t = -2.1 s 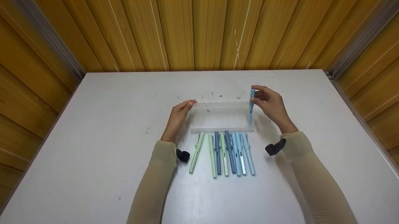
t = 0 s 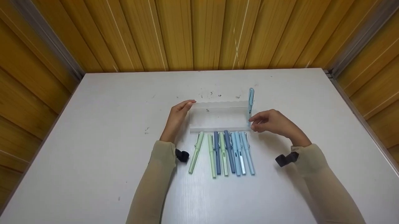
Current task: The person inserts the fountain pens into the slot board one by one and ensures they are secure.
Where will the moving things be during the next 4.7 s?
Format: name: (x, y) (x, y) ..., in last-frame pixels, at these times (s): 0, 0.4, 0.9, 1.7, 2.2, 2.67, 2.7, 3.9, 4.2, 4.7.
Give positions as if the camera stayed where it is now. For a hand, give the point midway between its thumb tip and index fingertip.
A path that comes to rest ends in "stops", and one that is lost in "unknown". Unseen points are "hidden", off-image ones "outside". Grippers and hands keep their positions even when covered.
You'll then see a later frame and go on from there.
light blue fountain pen: (248, 154) (248, 154) (248, 154) (248, 154) (250, 155) (252, 157) (251, 156) (250, 141) (249, 135) (248, 122)
right hand: (254, 127) (252, 134) (249, 139) (244, 140) (242, 142) (242, 143) (242, 143) (244, 126) (244, 119) (247, 106)

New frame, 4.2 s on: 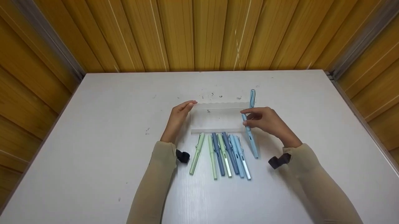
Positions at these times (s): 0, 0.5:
light blue fountain pen: (251, 136) (249, 124)
right hand: (245, 120) (248, 107)

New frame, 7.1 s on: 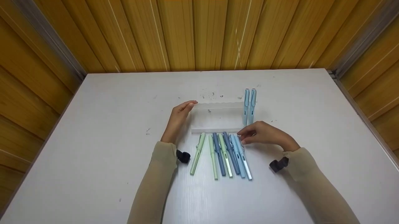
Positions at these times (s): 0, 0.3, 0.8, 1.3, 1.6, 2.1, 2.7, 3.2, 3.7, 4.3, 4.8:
light blue fountain pen: (244, 158) (244, 158) (244, 159) (243, 158) (242, 159) (243, 161) (245, 160) (244, 153) (245, 146) (244, 139) (245, 133)
right hand: (243, 142) (242, 142) (241, 143) (240, 143) (237, 144) (238, 147) (237, 146) (238, 138) (238, 130) (239, 122) (242, 114)

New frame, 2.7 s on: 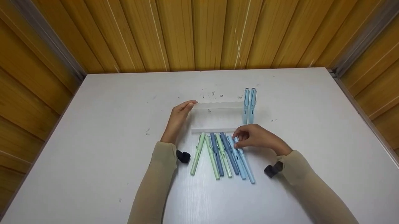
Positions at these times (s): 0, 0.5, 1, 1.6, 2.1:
light blue fountain pen: (245, 160) (245, 153) (245, 146) (245, 139) (245, 132)
right hand: (237, 146) (238, 138) (238, 130) (239, 122) (242, 114)

